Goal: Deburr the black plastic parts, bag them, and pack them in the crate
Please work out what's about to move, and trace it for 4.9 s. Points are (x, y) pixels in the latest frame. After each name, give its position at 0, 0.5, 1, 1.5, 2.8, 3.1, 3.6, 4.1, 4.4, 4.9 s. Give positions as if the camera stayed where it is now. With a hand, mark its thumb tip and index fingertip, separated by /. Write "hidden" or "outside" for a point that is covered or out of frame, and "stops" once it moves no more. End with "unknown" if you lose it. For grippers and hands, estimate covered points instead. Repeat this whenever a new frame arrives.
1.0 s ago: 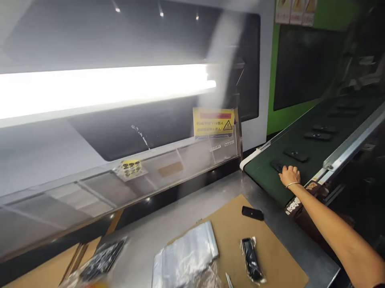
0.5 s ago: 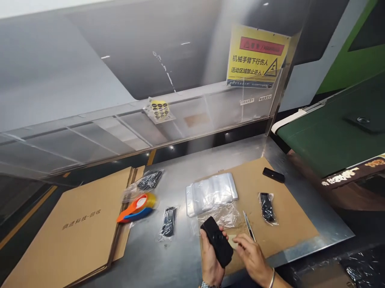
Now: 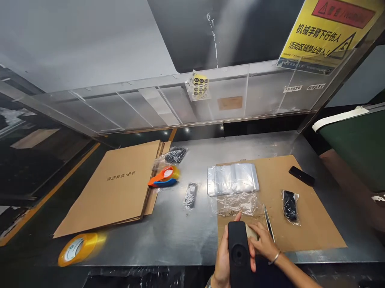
black plastic housing: (239, 253) (249, 285) outside (254, 286) hidden (238, 256) (229, 246) (233, 244) (235, 248) (232, 240)
beige sanding pad: (251, 233) (256, 261) (258, 257) (264, 252) (259, 275) (264, 243) (254, 266) (247, 247) (244, 241) (244, 241)
left hand: (228, 225)/(238, 216) (240, 244)/(268, 276) (242, 247)/outside (243, 249)/(271, 274) unknown
right hand: (253, 236)/(247, 225) (263, 276)/(243, 260) (268, 270)/(249, 254) (269, 265)/(251, 249) outside/(252, 277) (274, 251)/(258, 234) (263, 276)/(245, 261) (244, 240)/(240, 236) (253, 224)/(248, 223) (258, 236)/(255, 243)

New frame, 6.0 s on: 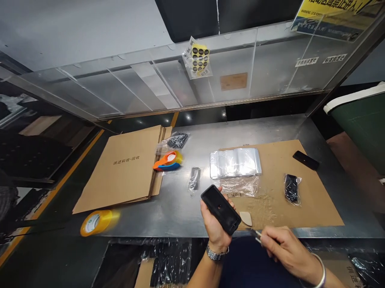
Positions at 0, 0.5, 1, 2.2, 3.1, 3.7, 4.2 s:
black plastic housing: (221, 210) (214, 210) (212, 211) (201, 215) (201, 219) (201, 224) (197, 224)
silver utility knife: (259, 235) (226, 237) (217, 238) (197, 243) (204, 256) (204, 276) hidden
left hand: (205, 199)/(219, 188) (196, 203)/(212, 189) (193, 204)/(210, 190) (180, 216)/(196, 197) (181, 222)/(198, 201) (181, 226)/(198, 203) (175, 231)/(191, 206)
right hand: (260, 236)/(267, 250) (245, 244)/(250, 257) (242, 245)/(248, 258) (236, 247)/(238, 258) (240, 251)/(240, 261) (239, 255)/(238, 269) (247, 259)/(233, 237)

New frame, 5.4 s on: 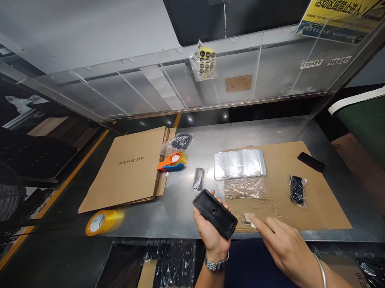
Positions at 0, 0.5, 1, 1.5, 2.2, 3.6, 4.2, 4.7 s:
black plastic housing: (215, 214) (216, 215) (214, 216) (211, 220) (222, 219) (245, 235) (254, 234) (242, 209)
silver utility knife: (253, 226) (250, 231) (251, 228) (249, 230) (259, 225) (263, 210) (259, 208) (278, 201)
left hand: (198, 205)/(211, 193) (198, 207)/(213, 194) (196, 208)/(211, 193) (193, 210)/(210, 197) (210, 201)/(225, 195) (234, 212)/(251, 215) (244, 215)/(254, 220) (243, 199)/(241, 200)
right hand: (264, 233)/(250, 217) (259, 236)/(250, 220) (258, 235)/(249, 220) (251, 234)/(255, 240) (247, 238)/(254, 242) (254, 226)/(252, 213) (255, 207)/(261, 220) (283, 207)/(278, 203)

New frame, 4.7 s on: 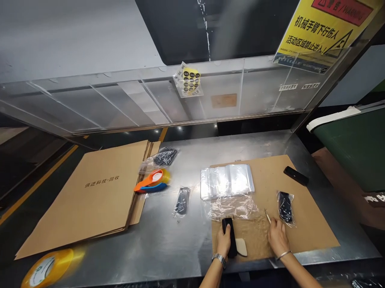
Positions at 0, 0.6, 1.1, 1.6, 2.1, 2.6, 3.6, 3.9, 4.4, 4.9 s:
clear plastic bag: hidden (227, 204) (225, 203) (229, 208) (227, 214) (227, 225) (235, 250) (240, 254) (236, 248) (210, 234)
left hand: (231, 223)/(229, 224) (225, 222)/(226, 217) (231, 197)/(233, 197) (232, 205)/(232, 208) (229, 215)/(230, 218) (229, 225)/(229, 228) (235, 252)/(237, 240) (235, 251)/(244, 247) (218, 238)/(225, 232) (225, 243)/(221, 236)
right hand: (273, 229)/(267, 223) (236, 195)/(232, 191) (233, 196)/(233, 200) (235, 205)/(235, 211) (230, 216)/(233, 222) (229, 227)/(231, 229) (234, 243)/(230, 246) (244, 257)/(246, 236) (261, 251)/(259, 241) (243, 250)/(247, 253)

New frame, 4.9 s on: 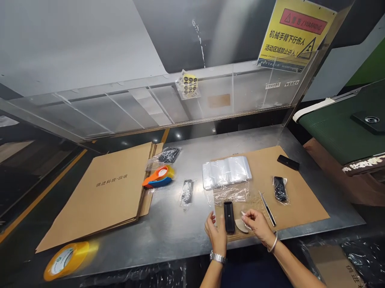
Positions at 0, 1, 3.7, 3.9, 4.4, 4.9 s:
black plastic housing: (229, 217) (228, 216) (330, 272) (308, 253) (307, 258) (318, 265)
clear plastic bag: (213, 210) (212, 212) (331, 272) (308, 253) (307, 258) (318, 265)
left hand: (227, 214)/(223, 211) (204, 219)/(205, 214) outside/(319, 286) outside/(312, 282) (332, 285)/(317, 273) (332, 283)/(317, 270)
right hand: (241, 217)/(246, 221) (232, 221)/(234, 223) (331, 275)/(333, 276) (309, 257)/(312, 256) (306, 265)/(310, 264) (319, 272)/(323, 272)

